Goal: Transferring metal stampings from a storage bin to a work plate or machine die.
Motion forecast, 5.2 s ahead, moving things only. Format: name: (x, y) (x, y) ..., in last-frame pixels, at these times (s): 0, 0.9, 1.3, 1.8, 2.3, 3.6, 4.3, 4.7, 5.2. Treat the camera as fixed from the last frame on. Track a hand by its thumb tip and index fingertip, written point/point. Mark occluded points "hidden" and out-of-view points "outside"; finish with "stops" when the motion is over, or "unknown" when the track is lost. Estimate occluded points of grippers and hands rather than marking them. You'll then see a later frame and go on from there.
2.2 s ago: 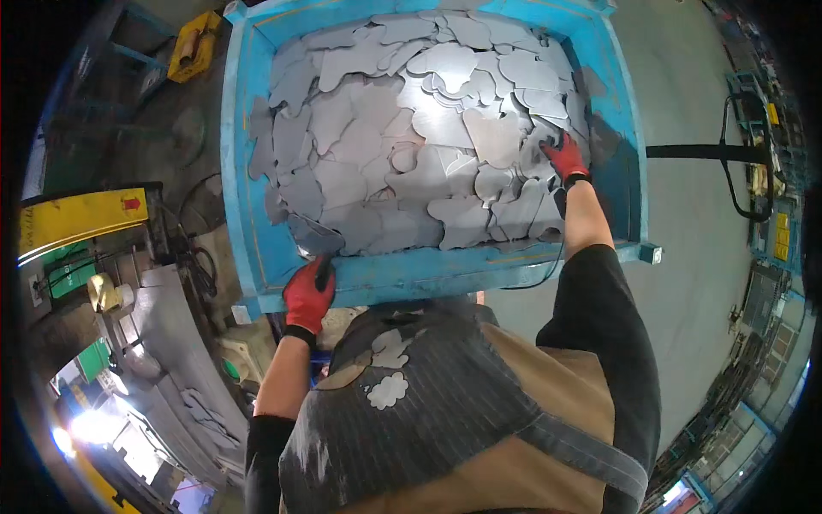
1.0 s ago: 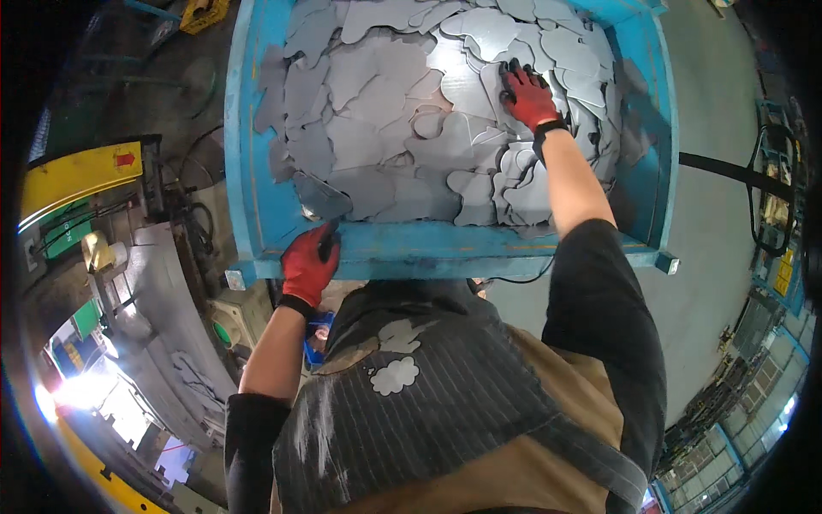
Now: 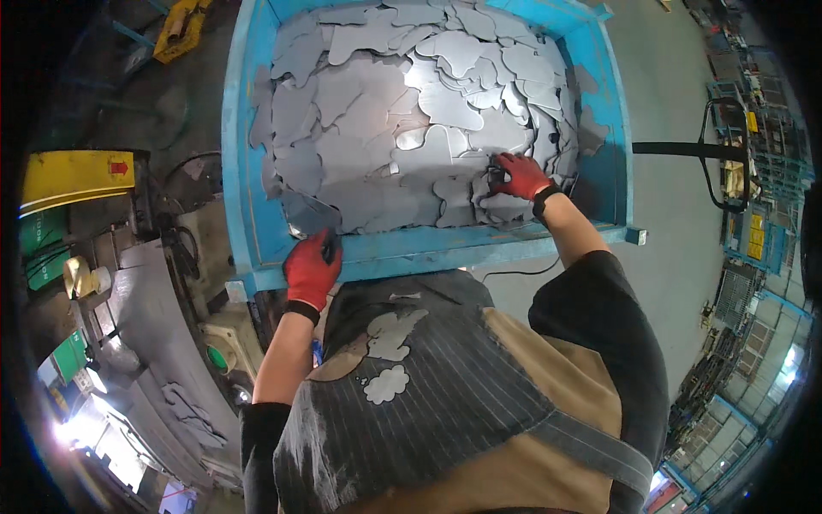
stack of flat gray metal stampings: (478, 195) (497, 194) (510, 193) (500, 187) (504, 184) (494, 171) (488, 177) (501, 162) (338, 167)
left hand: (338, 248)/(326, 231) (393, 220)/(380, 190) (504, 198)/(498, 156) (497, 194)/(486, 169) (505, 194)/(495, 177) (494, 181)/(488, 157) (483, 189)/(485, 168) (488, 174)/(490, 150) (326, 209)/(304, 160)
right hand: (495, 184)/(497, 152) (509, 196)/(511, 165) (525, 202)/(520, 157) (515, 196)/(508, 171) (518, 202)/(510, 176) (509, 179)/(500, 155) (503, 182)/(493, 168) (510, 160)/(503, 143) (365, 151)/(329, 137)

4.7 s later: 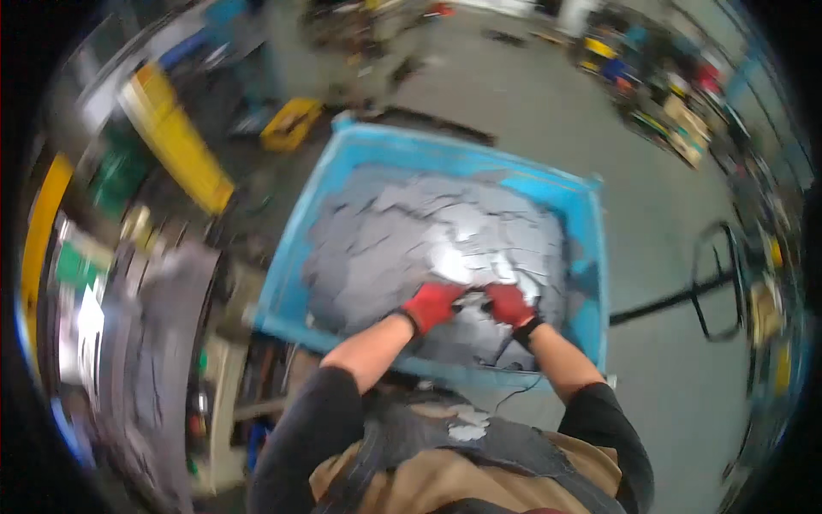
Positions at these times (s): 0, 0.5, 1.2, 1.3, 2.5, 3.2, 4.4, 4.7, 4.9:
stack of flat gray metal stampings: (473, 303) (340, 250) (146, 324) (148, 325) (162, 316) (153, 330) stops
left hand: (459, 310)/(465, 293) (331, 270)/(330, 236) (150, 339)/(144, 324) (151, 339)/(144, 326) (173, 336)/(155, 319) (359, 336)/(356, 314) (356, 346)/(355, 330) stops
right hand: (484, 306)/(481, 292) (364, 248)/(347, 231) (161, 318)/(155, 312) (161, 319)/(155, 312) (184, 319)/(179, 294) (447, 307)/(455, 289) (482, 228)/(470, 229) (479, 230)/(470, 230) (476, 230)/(467, 230)

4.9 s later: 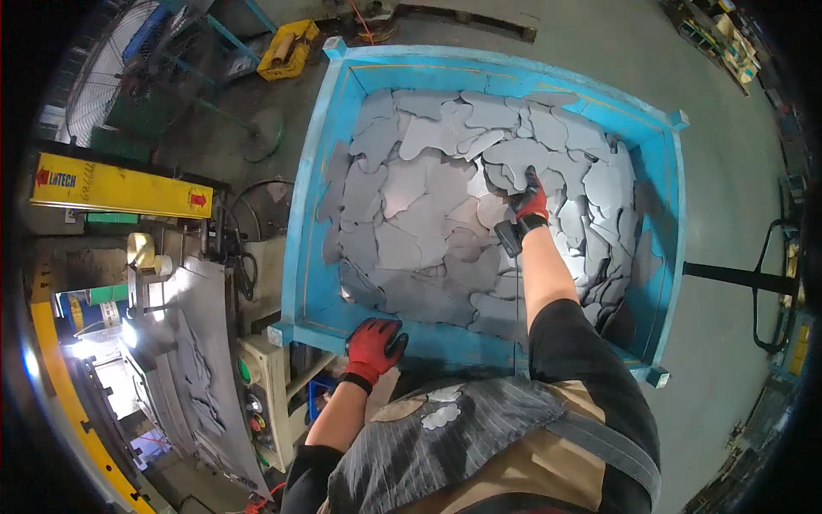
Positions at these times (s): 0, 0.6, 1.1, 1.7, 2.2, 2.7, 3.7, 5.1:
bunch of flat gray metal stampings: (520, 167) (539, 239) (481, 234) (216, 306) (200, 283) (192, 288) stops
bunch of flat gray metal stampings: hidden (610, 191) hidden hidden hidden hidden (603, 206) (607, 209)
left hand: (402, 344)/(397, 326) (402, 341)/(396, 322) (414, 336)/(408, 315) (278, 390)/(264, 374) (223, 366)/(204, 356) (295, 331)/(279, 308) (390, 334)/(387, 315) (390, 340)/(389, 322)
right hand: (532, 169)/(520, 166) (545, 261)/(539, 251) (489, 290)/(487, 269) (226, 344)/(215, 339) (182, 308)/(189, 290) (261, 309)/(260, 291) (611, 230)/(602, 227) (605, 216)/(598, 214)

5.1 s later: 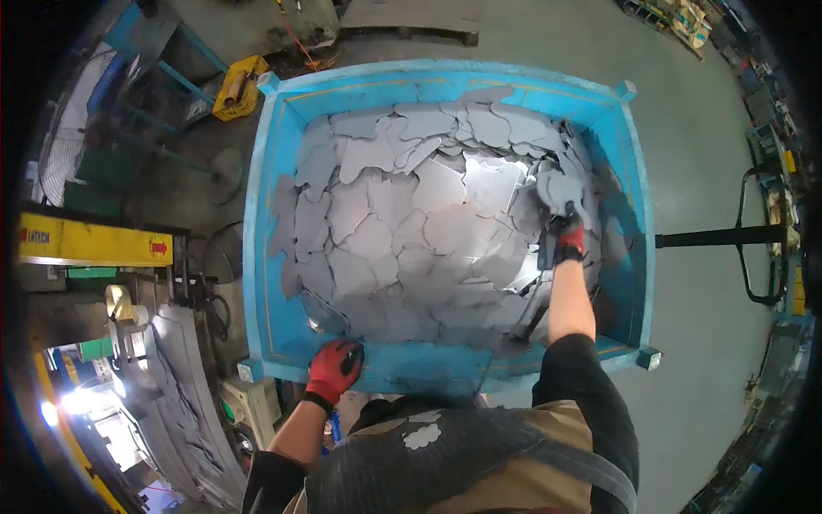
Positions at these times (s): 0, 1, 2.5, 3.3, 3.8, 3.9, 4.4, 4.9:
bunch of flat gray metal stampings: (561, 195) (195, 404) hidden hidden hidden hidden hidden hidden
bunch of flat gray metal stampings: hidden hidden (577, 300) (556, 302) (551, 295) (553, 295) (512, 292) (466, 321)
left hand: (357, 364)/(354, 346) (200, 420)/(201, 410) (341, 347)/(334, 333) (328, 354)/(323, 339) (337, 359)/(329, 340) (338, 357)/(329, 339) (342, 354)/(332, 338) (346, 354)/(334, 337)
right hand: (564, 203)/(557, 202) (230, 386)/(216, 375) (596, 268)/(609, 265) (579, 307)/(563, 272) (575, 298)/(559, 288) (573, 298)/(561, 285) (549, 279)/(534, 251) (479, 304)/(474, 267)

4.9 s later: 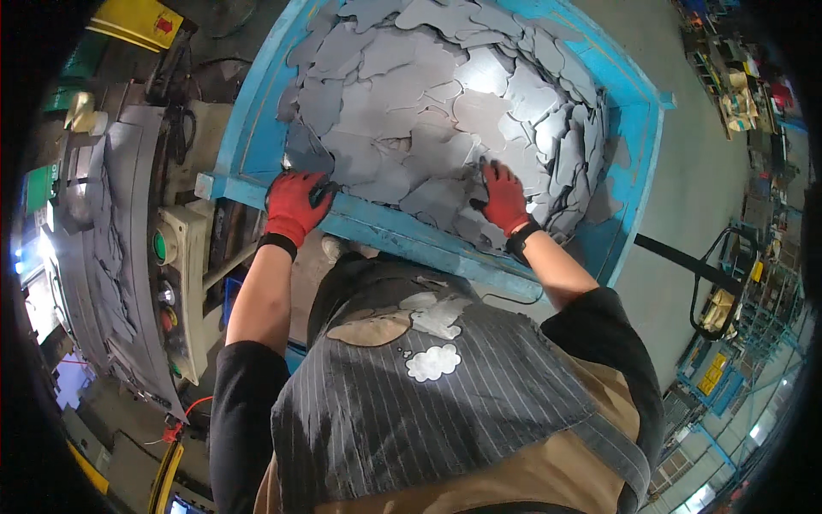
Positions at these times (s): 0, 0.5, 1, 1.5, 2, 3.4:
bunch of flat gray metal stampings: (460, 206) (430, 198) (418, 206) (426, 205) (441, 202) (119, 272)
left hand: (328, 195)/(320, 173) (332, 196)/(325, 174) (334, 193)/(326, 174) (332, 193)/(325, 173) (334, 195)/(329, 174) (125, 284)/(127, 279)
right hand: (477, 194)/(490, 156) (455, 225)/(457, 202) (438, 220)/(439, 203) (443, 216)/(436, 183) (462, 205)/(458, 183) (143, 264)/(131, 251)

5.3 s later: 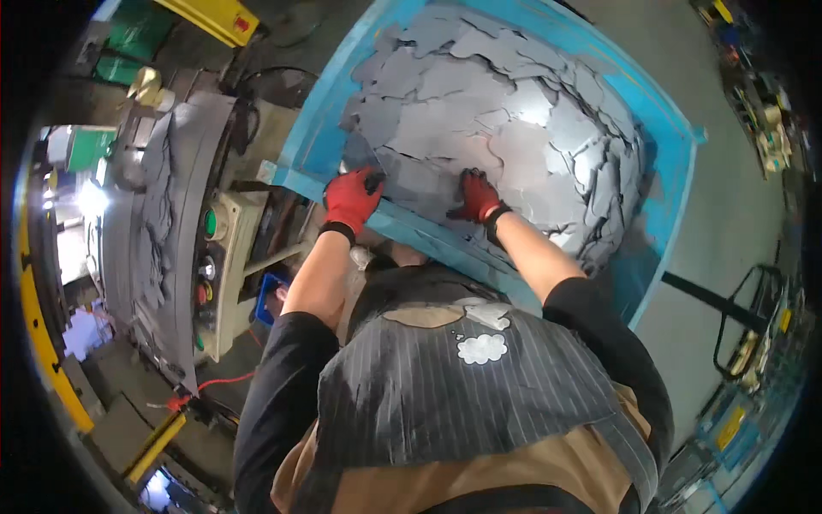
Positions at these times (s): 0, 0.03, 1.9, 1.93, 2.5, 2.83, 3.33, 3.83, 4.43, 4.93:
bunch of flat gray metal stampings: (443, 190) (440, 190) (345, 114) (310, 120) (163, 191) (161, 182) (161, 182) hidden hidden hidden
bunch of flat gray metal stampings: hidden hidden hidden hidden hidden hidden hidden (442, 89) (427, 85) (398, 79)
left hand: (378, 185)/(370, 169) (378, 185)/(369, 170) (365, 204)/(364, 188) (354, 212)/(353, 194) (225, 286)/(212, 272) (234, 252)/(226, 236) (339, 177)/(337, 151) (352, 168)/(345, 150) (353, 177)/(346, 163) (353, 177)/(348, 160)
right hand: (455, 211)/(467, 168) (451, 214)/(465, 168) (376, 135)/(369, 107) (332, 143)/(323, 112) (153, 184)/(157, 190) (155, 184)/(163, 186) (511, 125)/(499, 126) (431, 122)/(446, 116) (448, 76)/(447, 80) (401, 78)/(426, 80)

